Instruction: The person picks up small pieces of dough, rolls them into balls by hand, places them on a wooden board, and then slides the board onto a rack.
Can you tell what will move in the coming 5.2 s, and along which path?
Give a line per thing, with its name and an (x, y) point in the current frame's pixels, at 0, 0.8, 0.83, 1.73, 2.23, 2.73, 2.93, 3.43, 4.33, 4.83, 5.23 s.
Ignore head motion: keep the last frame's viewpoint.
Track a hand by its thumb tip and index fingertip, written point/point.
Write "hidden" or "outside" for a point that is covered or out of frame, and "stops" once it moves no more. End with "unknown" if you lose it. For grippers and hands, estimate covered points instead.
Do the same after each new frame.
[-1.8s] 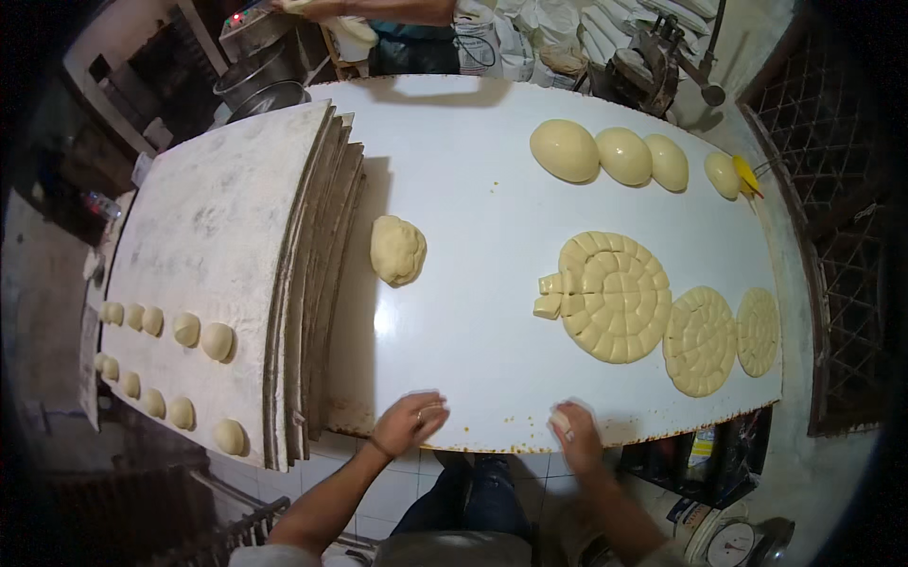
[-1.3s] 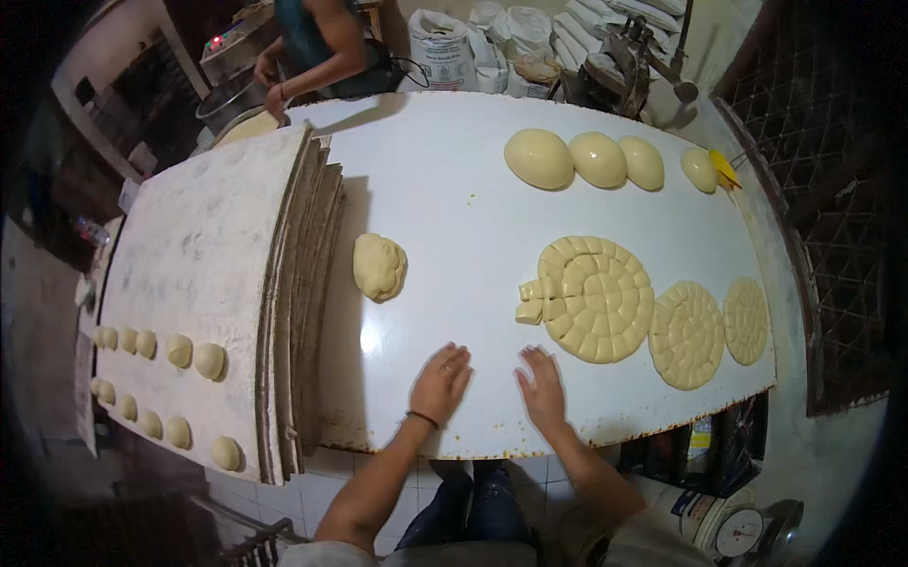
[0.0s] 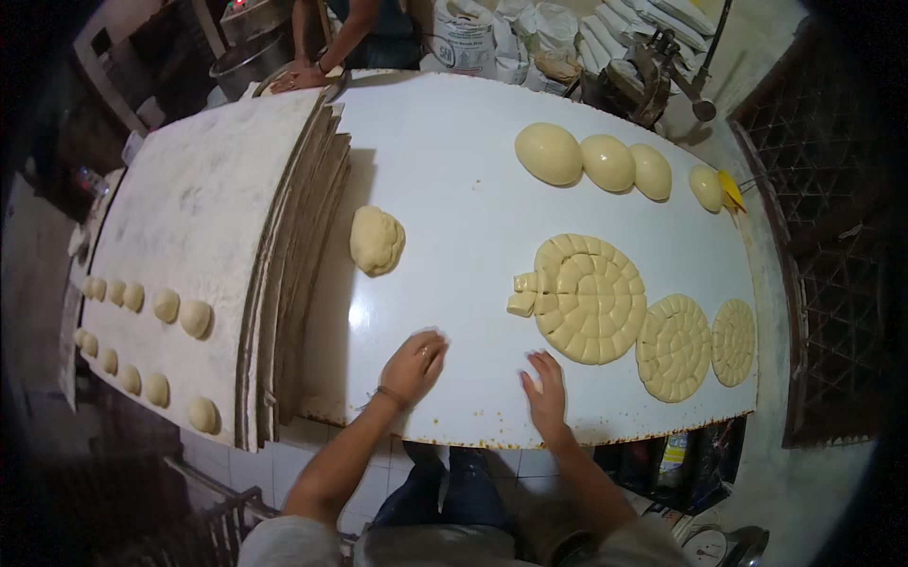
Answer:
small dough ball: hidden (531, 406) (531, 412) (233, 215) stops
small dough ball: (521, 303) (521, 303) (521, 303) (519, 309) (518, 312) (479, 357) (422, 387) hidden hidden hidden hidden
small dough ball: (525, 282) (525, 282) (525, 282) hidden hidden (495, 363) (448, 400) (528, 414) hidden hidden hidden
left hand: (438, 369)/(438, 357) (440, 381)/(436, 372) (435, 390)/(431, 381) (158, 240)/(164, 209) (427, 424)/(431, 412) (478, 369)/(466, 343) (435, 387)/(429, 384) (415, 362)/(411, 344) (411, 409)/(416, 397) (431, 371)/(436, 360) (445, 376)/(448, 363)
right hand: (521, 385)/(528, 368) (518, 402)/(520, 393) (520, 407)/(521, 398) (330, 184)/(345, 153) (522, 320)/(514, 299) (486, 372)/(474, 337) (492, 414)/(494, 383) (510, 405)/(527, 389) (497, 423)/(498, 408) (517, 390)/(523, 374) (507, 391)/(511, 375)

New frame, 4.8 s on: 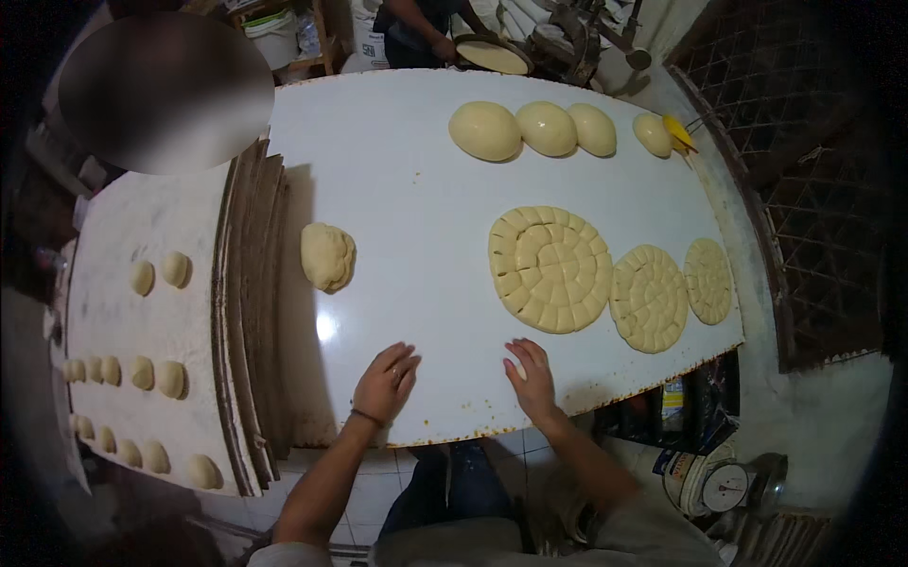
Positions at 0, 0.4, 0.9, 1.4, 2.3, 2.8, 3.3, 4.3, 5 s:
small dough ball: hidden hidden hidden hidden (404, 408) (79, 289) (93, 297) stops
small dough ball: hidden hidden hidden hidden (539, 380) (123, 266) (109, 284) stops
left hand: (406, 373)/(408, 361) (421, 375)/(421, 361) (408, 411)/(410, 399) (415, 378)/(413, 365) (420, 406)/(421, 398) (94, 299)/(87, 280) (69, 385)/(66, 357) (422, 378)/(413, 374) (427, 382)/(431, 366)
right hand: (496, 372)/(497, 355) (486, 375)/(486, 359) (494, 403)/(496, 386) (493, 377)/(494, 362) (524, 383)/(524, 375) (120, 291)/(120, 261) (291, 261)/(290, 243) (461, 377)/(457, 369) (468, 393)/(467, 373)

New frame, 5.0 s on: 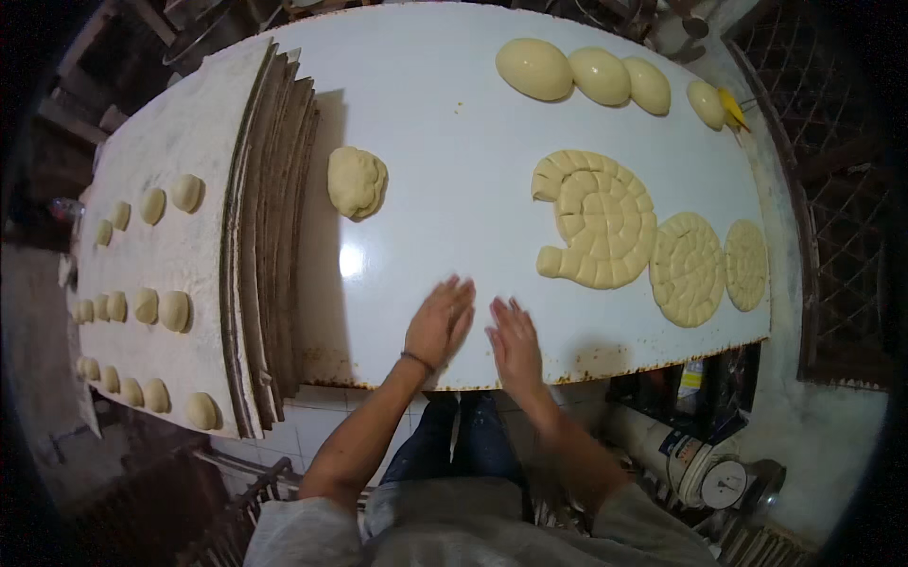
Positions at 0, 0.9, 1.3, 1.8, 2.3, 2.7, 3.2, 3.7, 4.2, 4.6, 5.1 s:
small dough ball: hidden hidden hidden hidden hidden hidden (113, 266) (70, 251) (77, 243) stops
small dough ball: hidden (567, 336) hidden hidden hidden hidden (489, 335) (91, 239) stops
small dough ball: (549, 261) (549, 261) (549, 261) (549, 261) (549, 261) (549, 261) (549, 261) (550, 261) (552, 262) (552, 262) (455, 337)
small dough ball: (570, 264) (570, 264) (570, 264) (570, 264) (570, 264) (570, 264) hidden hidden hidden hidden (485, 344)
left hand: (454, 324)/(460, 307) (433, 325)/(436, 311) (444, 310)/(447, 298) (442, 353)/(446, 342) (448, 319)/(446, 308) (456, 330)/(454, 319) (108, 292)/(109, 263) (70, 261)/(67, 247) (211, 442)/(215, 443) (333, 448)/(336, 447) (463, 338)/(460, 326)
right hand: (496, 341)/(498, 319) (543, 328)/(548, 310) (533, 322)/(538, 303) (531, 353)/(535, 335) (530, 325)/(533, 309) (538, 328)/(540, 314) (465, 351)/(472, 321) (86, 264)/(87, 234) (150, 172)/(155, 144) (554, 298)/(556, 270) (479, 343)/(471, 313)

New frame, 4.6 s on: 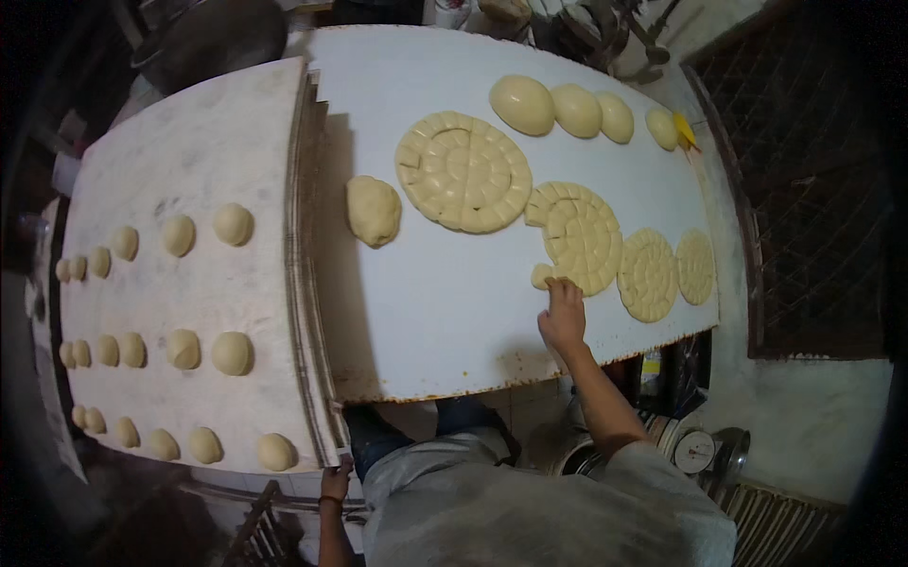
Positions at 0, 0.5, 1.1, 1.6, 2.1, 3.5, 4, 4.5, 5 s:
small dough ball: (542, 276) (480, 344) (429, 349) hidden hidden hidden (436, 342) (191, 147) (181, 151)
small dough ball: hidden (511, 347) (539, 336) (540, 341) (541, 345) (550, 315) (515, 292) (249, 126) (243, 129)
left hand: (345, 462)/(346, 461) (485, 345)/(476, 335) (438, 342)/(439, 330) (467, 338)/(469, 326) (446, 356)/(446, 345) (460, 337)/(456, 328) (442, 351)/(426, 312) (207, 151)/(198, 121) (449, 446)/(450, 413)
right hand: (543, 306)/(545, 283) (497, 348)/(489, 323) (522, 335)/(526, 315) (505, 334)/(506, 319) (524, 342)/(525, 329) (532, 320)/(533, 309) (503, 305)/(497, 281) (269, 132)/(280, 91) (572, 300)/(558, 301)

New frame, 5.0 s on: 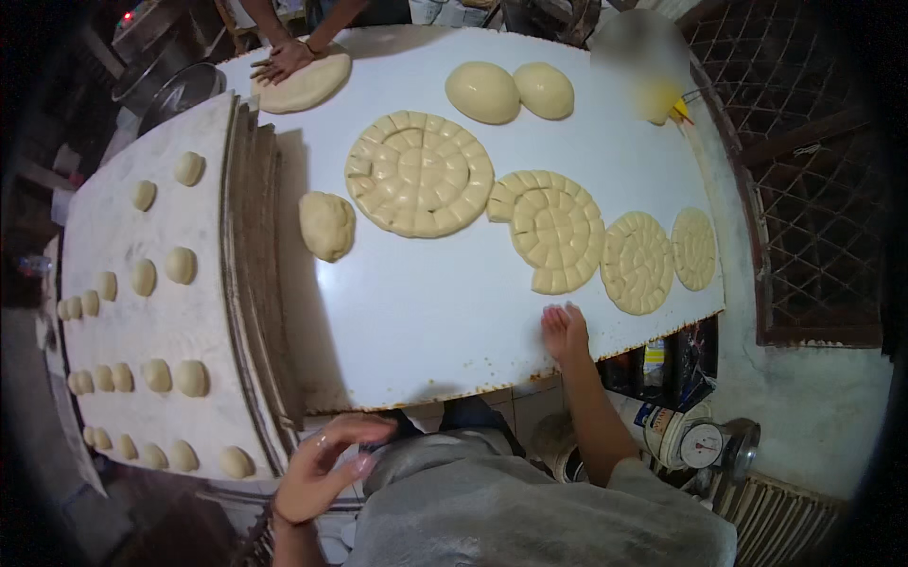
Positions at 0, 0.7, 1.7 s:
left hand: (372, 467)/(378, 435) (419, 348)/(414, 335) (417, 368)/(418, 356)
right hand: (557, 302)/(544, 303) (515, 335)/(530, 311) (510, 348)/(509, 333)

